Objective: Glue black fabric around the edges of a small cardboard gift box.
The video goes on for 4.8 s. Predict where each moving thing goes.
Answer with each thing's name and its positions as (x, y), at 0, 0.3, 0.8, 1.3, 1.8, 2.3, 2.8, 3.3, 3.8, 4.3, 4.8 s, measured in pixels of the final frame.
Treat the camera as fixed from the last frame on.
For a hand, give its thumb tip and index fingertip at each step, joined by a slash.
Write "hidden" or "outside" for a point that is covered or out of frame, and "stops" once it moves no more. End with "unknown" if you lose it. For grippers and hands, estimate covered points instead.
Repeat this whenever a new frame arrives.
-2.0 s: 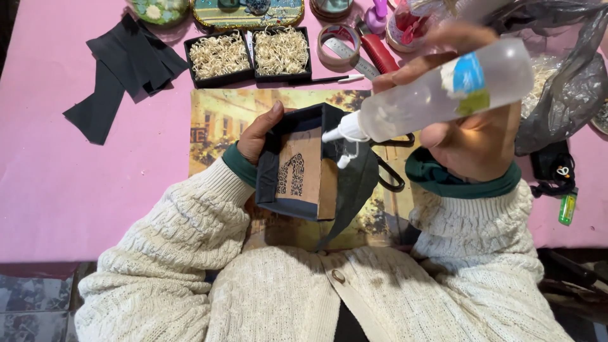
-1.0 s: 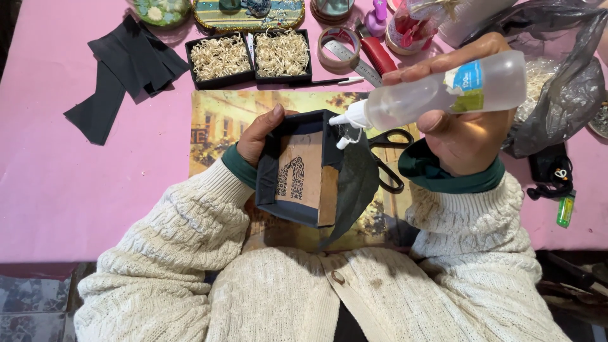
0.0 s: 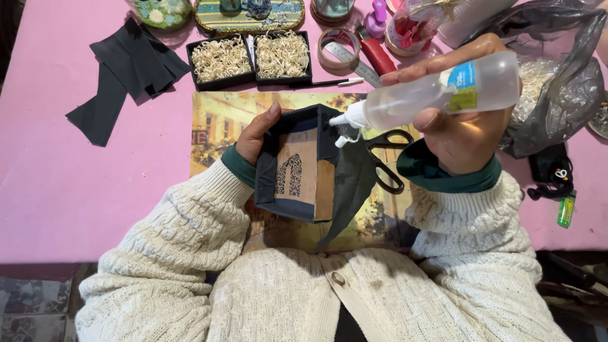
small cardboard box with black fabric covering: (299, 163) (298, 148) (297, 145) (298, 152) (296, 157) (290, 147) (291, 133) (288, 132) (291, 132) (300, 146) (295, 138)
clear glue bottle with white nozzle: (433, 93) (426, 130) (424, 129) (427, 99) (429, 71) (417, 92) (418, 103) (415, 116) (412, 120) (417, 93) (414, 119)
left hand: (274, 105)/(297, 113) (270, 96)/(295, 97) (270, 99)/(293, 102) (270, 100)/(294, 104) (268, 99)/(292, 106) (262, 94)/(285, 96) (262, 90)/(287, 92) (258, 87)/(287, 87) (261, 88)/(287, 92) (274, 97)/(300, 101) (267, 91)/(291, 95)
right hand: (415, 121)/(446, 71) (412, 158)/(425, 104) (414, 158)/(431, 98) (417, 123)/(435, 74) (426, 84)/(438, 45) (405, 111)/(420, 71) (404, 125)/(426, 79) (400, 139)/(419, 88) (399, 147)/(415, 91) (404, 104)/(420, 69) (403, 142)/(415, 89)

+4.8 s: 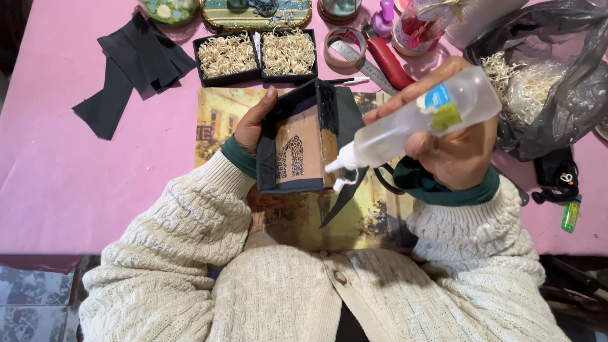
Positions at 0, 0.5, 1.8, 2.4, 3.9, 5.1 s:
small cardboard box with black fabric covering: (299, 139) (294, 129) (293, 112) (294, 110) (292, 113) (258, 83)
clear glue bottle with white nozzle: (421, 120) (424, 107) (399, 180) (366, 200) (407, 175) (413, 87)
left hand: (273, 92)/(297, 96) (264, 87)/(285, 90) (245, 86)/(282, 91) (246, 85)/(279, 86) (251, 86)/(285, 89) (236, 5)/(246, 13)
right hand: (409, 143)/(422, 90) (409, 126)/(421, 81) (377, 211)/(406, 177) (348, 222)/(375, 196) (389, 201)/(434, 163) (430, 66)/(413, 67)

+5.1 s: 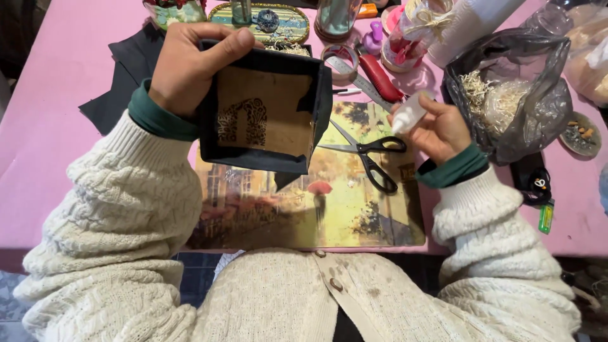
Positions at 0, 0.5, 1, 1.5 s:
small cardboard box with black fabric covering: (264, 109) (267, 103) (281, 119) (280, 123)
clear glue bottle with white nozzle: (409, 115) (388, 80) (393, 85) (393, 90)
left hand: (248, 40)/(256, 46) (259, 34)/(265, 39) (267, 52)/(276, 60) (264, 56)/(275, 65)
right hand: (425, 96)/(410, 97) (367, 107)/(369, 105) stops

